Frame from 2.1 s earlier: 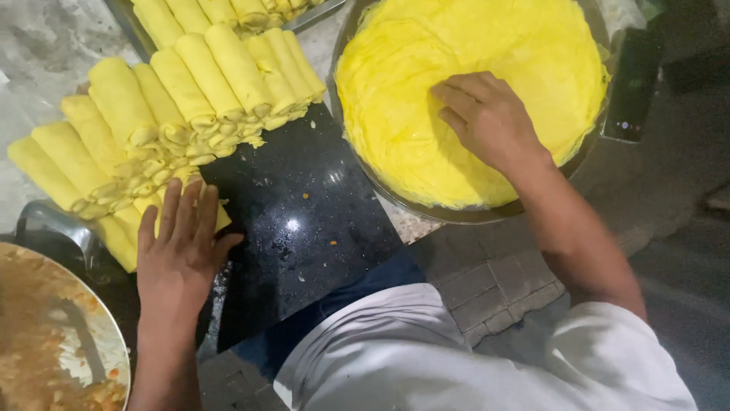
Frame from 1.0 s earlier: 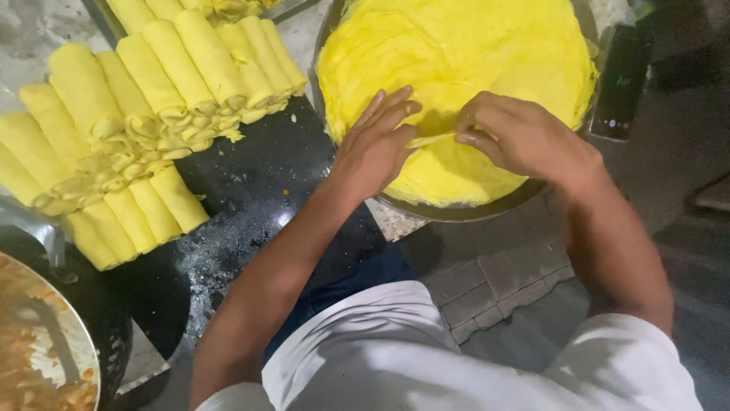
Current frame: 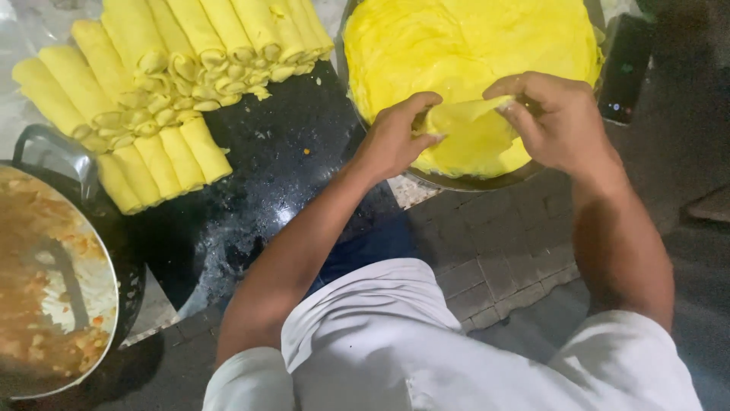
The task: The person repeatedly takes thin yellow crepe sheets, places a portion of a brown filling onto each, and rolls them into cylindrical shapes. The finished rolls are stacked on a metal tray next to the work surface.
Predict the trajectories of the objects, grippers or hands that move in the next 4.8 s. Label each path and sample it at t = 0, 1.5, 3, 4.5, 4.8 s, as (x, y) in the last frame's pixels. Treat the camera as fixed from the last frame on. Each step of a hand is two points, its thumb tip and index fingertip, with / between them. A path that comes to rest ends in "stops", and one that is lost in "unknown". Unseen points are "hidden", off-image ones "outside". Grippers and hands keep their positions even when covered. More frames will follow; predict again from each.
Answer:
thin yellow crepe sheet: (470, 135) (294, 199) (276, 195) (283, 181) (283, 181)
left hand: (440, 140)/(439, 100) (242, 199)/(254, 188) (187, 190)/(202, 208) (74, 372)/(73, 371) (82, 366)/(76, 364)
right hand: (504, 104)/(493, 93) (326, 165)/(311, 159) (280, 149)/(258, 136) (17, 264)/(49, 270) (97, 277)/(112, 271)

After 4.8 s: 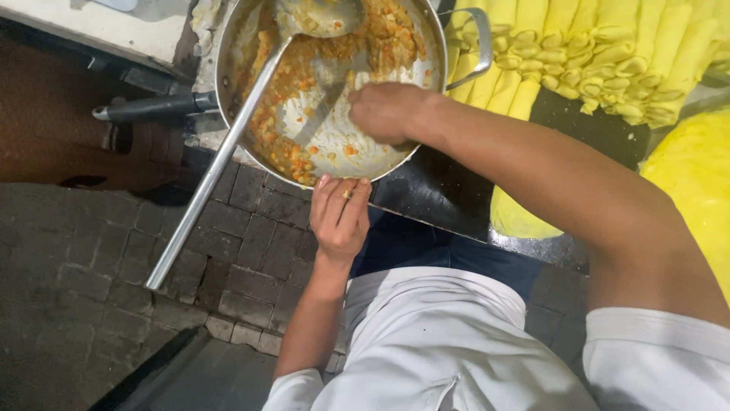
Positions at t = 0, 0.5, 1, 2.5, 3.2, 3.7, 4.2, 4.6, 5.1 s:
portion of brown filling: hidden (374, 165) (565, 183) (575, 215) (582, 215) (566, 214) (572, 213) (570, 212) (581, 213)
left hand: (369, 186)/(368, 181) (382, 190)/(368, 181) (412, 205)/(393, 198) (562, 222)/(574, 210) (577, 223)/(586, 215) (546, 212)/(556, 206) (544, 206)/(555, 204) (543, 207)/(547, 205) (571, 233)/(568, 229)
right hand: (375, 127)/(383, 132) (356, 168)/(359, 170) (574, 184)/(558, 162) (577, 223)/(577, 218) (585, 231)/(584, 222) (581, 221)/(593, 214) (590, 228)/(587, 215) (582, 222)/(587, 218) (589, 223)/(596, 213)

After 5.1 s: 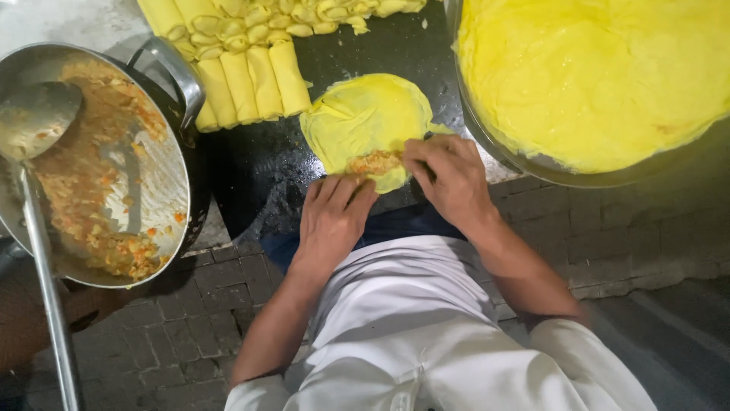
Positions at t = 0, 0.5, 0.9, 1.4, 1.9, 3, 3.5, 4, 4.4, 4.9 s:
left hand: (380, 188)/(373, 187) (372, 179)/(368, 178) (370, 153)/(365, 151) (367, 192)/(362, 182) (375, 201)/(358, 179) (330, 147)/(334, 141) (352, 175)/(351, 159) (368, 179)/(366, 158) (345, 185)/(338, 159) (333, 181)/(333, 179)
right hand: (410, 157)/(402, 148) (408, 188)/(398, 169) (392, 153)/(393, 150) (418, 147)/(419, 150) (385, 170)/(382, 165) (356, 176)/(354, 158) (367, 175)/(364, 142) (373, 175)/(367, 148) (412, 167)/(410, 140) (409, 160)/(407, 156)

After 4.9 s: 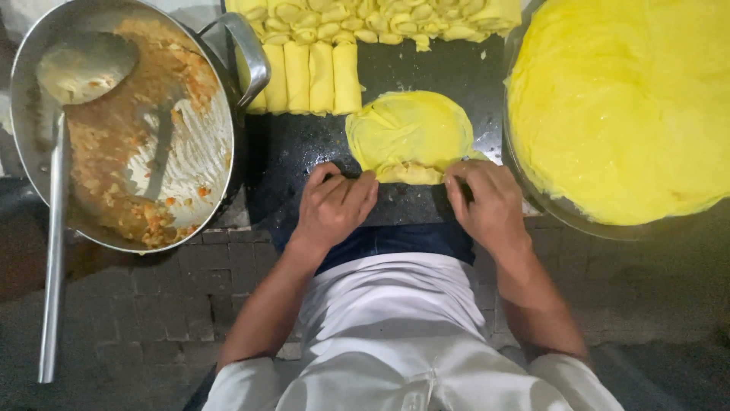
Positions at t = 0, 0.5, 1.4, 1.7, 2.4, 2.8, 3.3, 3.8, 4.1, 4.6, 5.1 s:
left hand: (372, 182)/(372, 180) (401, 193)/(403, 186) (402, 201)/(409, 189) (398, 197)/(402, 189) (371, 125)/(370, 130) (398, 114)/(407, 107) (403, 166)/(402, 147) (402, 189)/(405, 171) (402, 187)/(401, 166) (407, 191)/(404, 172) (404, 185)/(405, 173)
right hand: (448, 176)/(447, 172) (443, 182)/(446, 175) (406, 186)/(410, 173) (405, 185)/(410, 165) (395, 192)/(395, 167) (392, 191)/(395, 168) (404, 186)/(413, 156) (409, 186)/(407, 165) (405, 177)/(407, 150) (416, 110)/(408, 88) (433, 109)/(423, 79)

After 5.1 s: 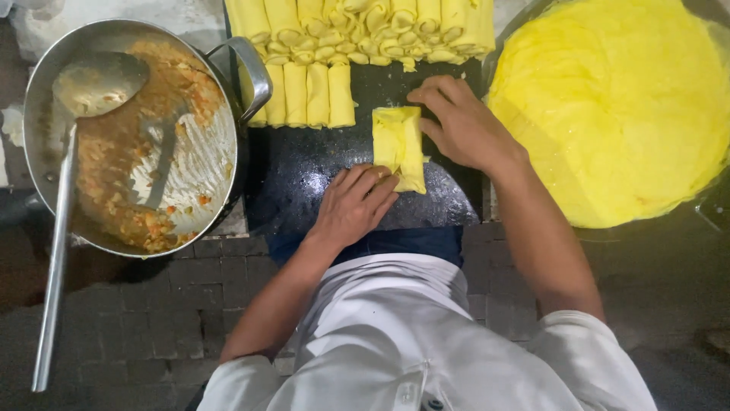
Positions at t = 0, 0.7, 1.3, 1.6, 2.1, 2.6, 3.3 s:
thin yellow crepe sheet: (398, 150) (398, 141) (397, 140) (396, 142) (399, 137) (400, 130) (401, 125)
left hand: (395, 190)/(396, 179) (397, 174)/(408, 154) (389, 179)/(384, 159) (388, 171)/(391, 161) (400, 165)/(399, 156) (404, 154)/(400, 142) (398, 119)/(391, 117)
right hand: (421, 122)/(411, 95) (409, 169)/(419, 161) (413, 175)/(417, 154) (408, 165)/(409, 159) (413, 163)/(415, 152) (412, 148)/(409, 136) (406, 143)/(404, 132)

